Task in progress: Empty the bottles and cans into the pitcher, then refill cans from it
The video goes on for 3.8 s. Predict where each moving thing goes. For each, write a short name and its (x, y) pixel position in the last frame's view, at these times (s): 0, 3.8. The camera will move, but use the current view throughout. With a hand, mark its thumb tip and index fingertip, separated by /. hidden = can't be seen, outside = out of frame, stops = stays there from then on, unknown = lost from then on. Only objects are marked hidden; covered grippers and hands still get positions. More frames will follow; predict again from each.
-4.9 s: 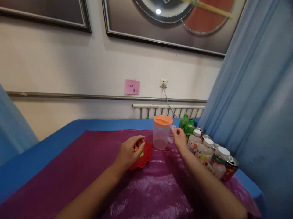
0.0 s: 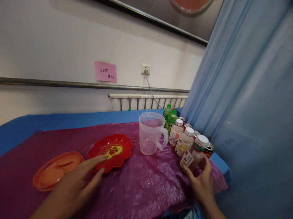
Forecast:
clear bottle with green neck band: (194, 156) (174, 116)
right hand: (186, 164)/(202, 155) (184, 116)/(173, 109)

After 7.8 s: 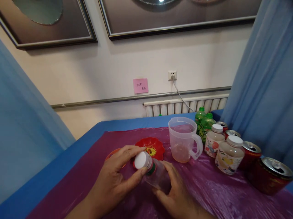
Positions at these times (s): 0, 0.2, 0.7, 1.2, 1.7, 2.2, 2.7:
clear bottle with green neck band: (157, 174) (156, 173) (155, 173) (154, 178) (154, 178) (154, 178) (149, 182)
left hand: (143, 166)/(147, 152) (143, 165)/(147, 155) (146, 166)/(151, 155) (145, 173)/(149, 157) (144, 162)/(141, 145) (147, 168)/(142, 150) (155, 196)/(156, 165)
right hand: (158, 190)/(159, 164) (158, 190)/(158, 165) (158, 190)/(157, 165) (155, 194)/(153, 169) (155, 195)/(153, 168) (155, 196)/(153, 169) (155, 199)/(157, 169)

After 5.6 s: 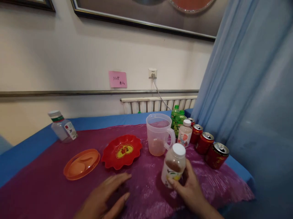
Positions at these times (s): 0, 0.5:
bottle with yellow fruit label: (174, 167) (159, 181)
white cap of yellow-label bottle: (179, 150) (159, 163)
left hand: (125, 200)/(129, 179) (157, 171)/(169, 163)
right hand: (169, 177)/(175, 158) (156, 197)/(156, 168)

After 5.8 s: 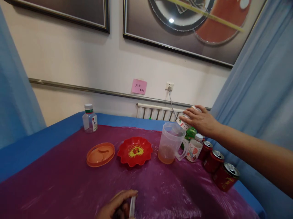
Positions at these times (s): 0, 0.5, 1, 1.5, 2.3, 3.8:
bottle with yellow fruit label: (187, 119) (189, 123) (177, 147) (153, 168) (154, 169) (136, 164)
white cap of yellow-label bottle: hidden hidden (137, 167) (167, 150) (174, 148) (146, 136)
right hand: (190, 119)/(181, 117) (191, 131)/(185, 120) (176, 151)/(174, 139) (147, 186)/(151, 164) (148, 188)/(152, 164) (155, 189)/(154, 162)

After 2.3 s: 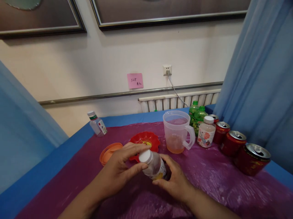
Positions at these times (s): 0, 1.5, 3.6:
bottle with yellow fruit label: (154, 166) (134, 165) (89, 130)
white cap of yellow-label bottle: (146, 156) (114, 145) (82, 120)
bottle with pink fruit label: (206, 133) (206, 133) (207, 149)
left hand: (146, 163)/(151, 148) (131, 164)/(129, 146) (153, 180)/(160, 162)
right hand: (154, 183)/(154, 159) (159, 185)/(158, 156) (200, 155)/(209, 146)

